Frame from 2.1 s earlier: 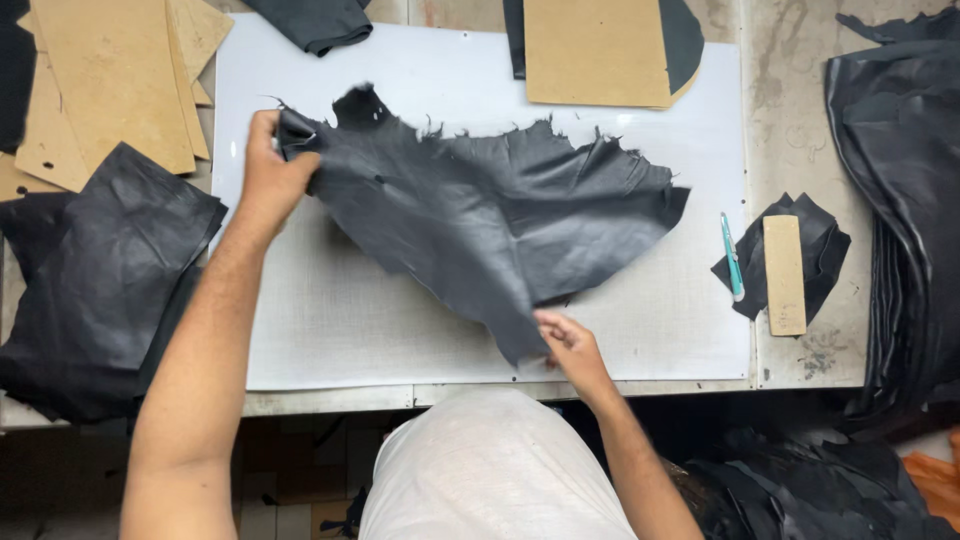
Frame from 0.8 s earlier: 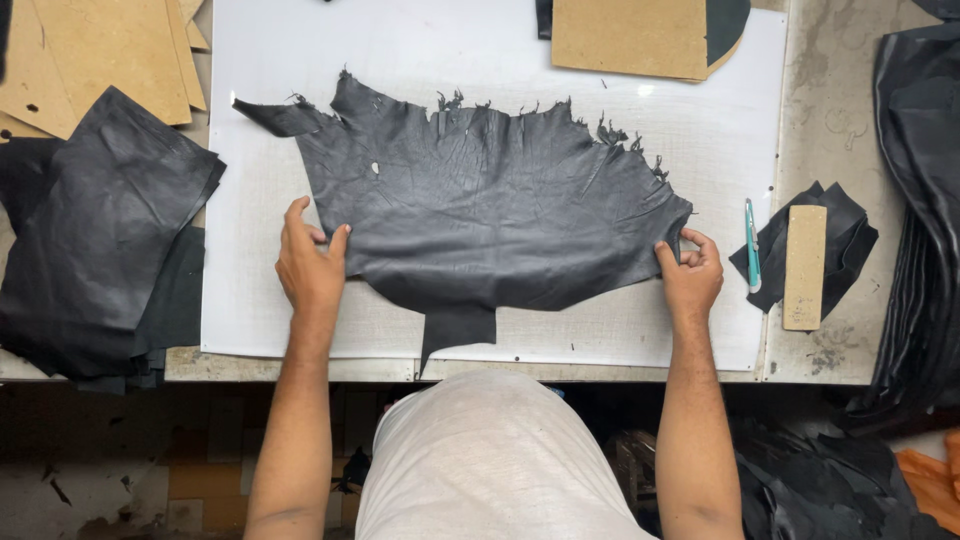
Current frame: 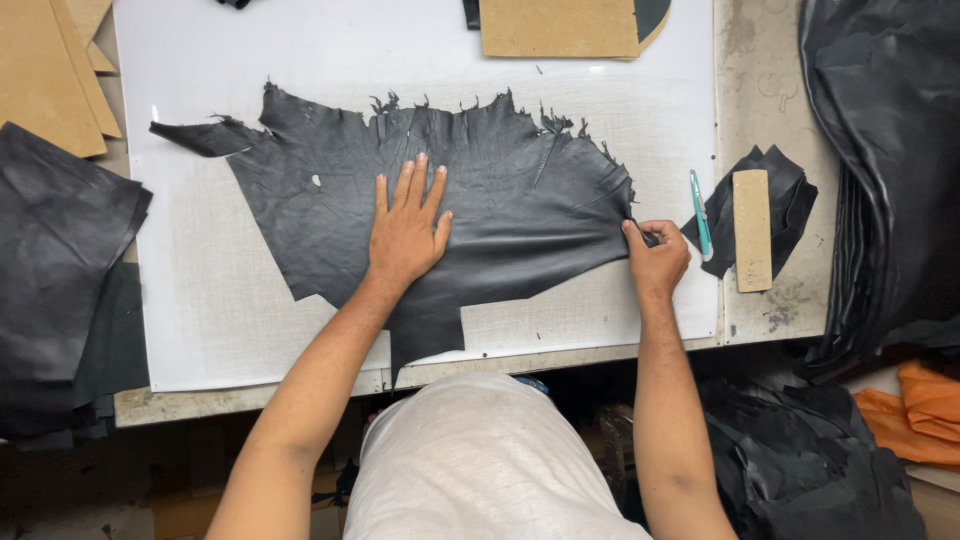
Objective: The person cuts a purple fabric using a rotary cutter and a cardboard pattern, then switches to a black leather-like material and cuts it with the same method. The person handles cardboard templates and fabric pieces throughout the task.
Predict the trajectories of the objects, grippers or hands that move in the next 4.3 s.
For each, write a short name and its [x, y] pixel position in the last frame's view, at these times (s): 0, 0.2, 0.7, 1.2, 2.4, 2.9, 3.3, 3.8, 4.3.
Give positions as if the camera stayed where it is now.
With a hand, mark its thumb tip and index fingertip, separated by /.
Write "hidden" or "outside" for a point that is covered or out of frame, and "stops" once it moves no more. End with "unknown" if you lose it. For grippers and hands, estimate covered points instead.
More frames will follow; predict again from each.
cardboard template with rounded end: [653, 37] [653, 37] [653, 37] [653, 37] [653, 37] [653, 37] [653, 37] [653, 37] outside
left hand: [447, 216]/[438, 168] [450, 209]/[428, 162] [553, 221]/[540, 169] [544, 212]/[542, 164] [589, 332]/[594, 259] [327, 220]/[266, 175] [401, 237]/[330, 170] [572, 333]/[582, 251] [576, 327]/[586, 251]
right hand: [627, 224]/[640, 230] [630, 230]/[643, 241] [596, 189]/[616, 166] [585, 140]/[602, 148] [644, 218]/[655, 224] [651, 212]/[659, 216] [651, 207]/[661, 208] [615, 60]/[639, 35] outside

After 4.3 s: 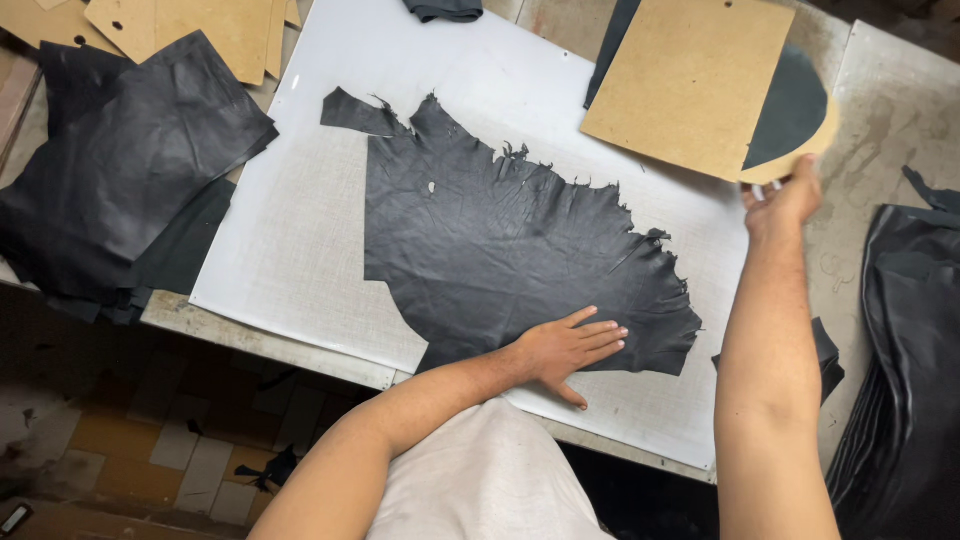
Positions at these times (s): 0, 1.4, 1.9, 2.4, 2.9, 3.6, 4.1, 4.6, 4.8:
cardboard template with rounded end: [750, 112] [787, 327] [513, 285] [509, 272] [494, 270] [495, 266] [502, 307] [652, 277] [485, 281]
left hand: [584, 407]/[620, 341] [380, 267]/[379, 227] [391, 276]/[399, 246] [419, 319]/[421, 281] [404, 311]/[406, 285] [397, 307]/[407, 287] [411, 316]/[413, 282] [409, 301]/[416, 281] [430, 306]/[423, 267]
right hand: [823, 143]/[805, 142] [768, 426]/[774, 416] [569, 341]/[576, 329] [570, 325]/[594, 306] [563, 327]/[580, 309] [560, 331]/[581, 311] [592, 332]/[576, 324] [594, 362]/[592, 356] [483, 366]/[472, 370]

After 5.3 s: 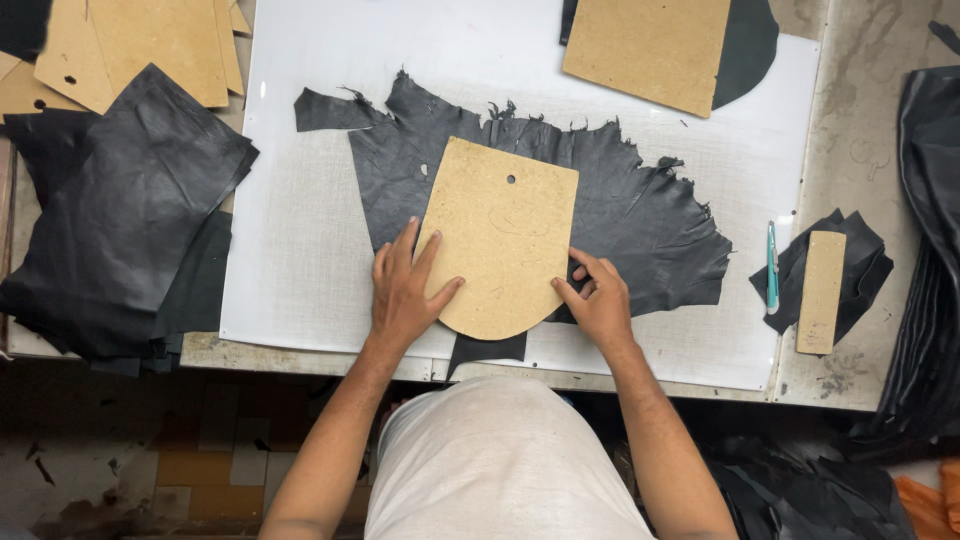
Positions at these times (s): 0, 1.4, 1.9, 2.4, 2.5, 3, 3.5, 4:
teal utility knife: [771, 267] [771, 267] [771, 267] [780, 266] [797, 276] [642, 163] [536, 100] [412, 249]
left hand: [460, 282]/[437, 237] [447, 250]/[435, 197] [450, 251]/[437, 196] [449, 251]/[437, 193] [455, 252]/[438, 186] [543, 249]/[510, 196] [543, 247]/[512, 194] [551, 252]/[517, 220]
right hand: [558, 285]/[571, 252] [556, 281]/[567, 249] [667, 247]/[679, 226] [768, 269]/[785, 254] [788, 268]/[804, 255] [629, 165]/[621, 151] [516, 121]/[536, 110] [437, 238]/[412, 242]

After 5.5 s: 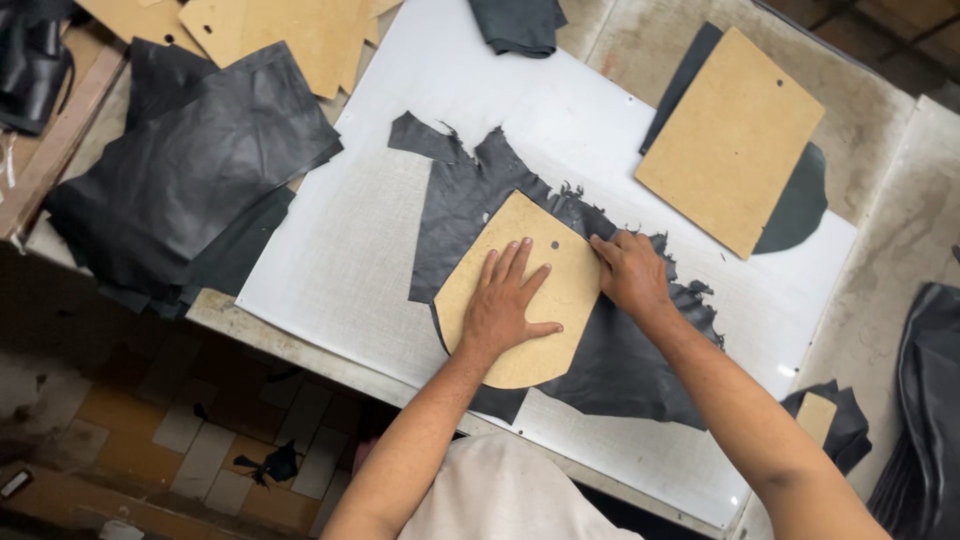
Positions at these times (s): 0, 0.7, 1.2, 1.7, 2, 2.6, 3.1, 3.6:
teal utility knife: [619, 247] [699, 231] [620, 289] [563, 397] [528, 429] [557, 411] [579, 397] hidden
left hand: [560, 330]/[545, 266] [558, 331]/[559, 249] [537, 343]/[560, 248] [540, 345]/[559, 250] [544, 342]/[563, 248] [520, 331]/[567, 246] [519, 296]/[566, 250] [521, 294]/[568, 247]
right hand: [604, 253]/[594, 238] [670, 252]/[649, 236] [610, 281]/[621, 269] [559, 386]/[568, 374] [522, 423]/[531, 405] [434, 349]/[435, 334] [528, 409]/[514, 384] [603, 402]/[595, 392]

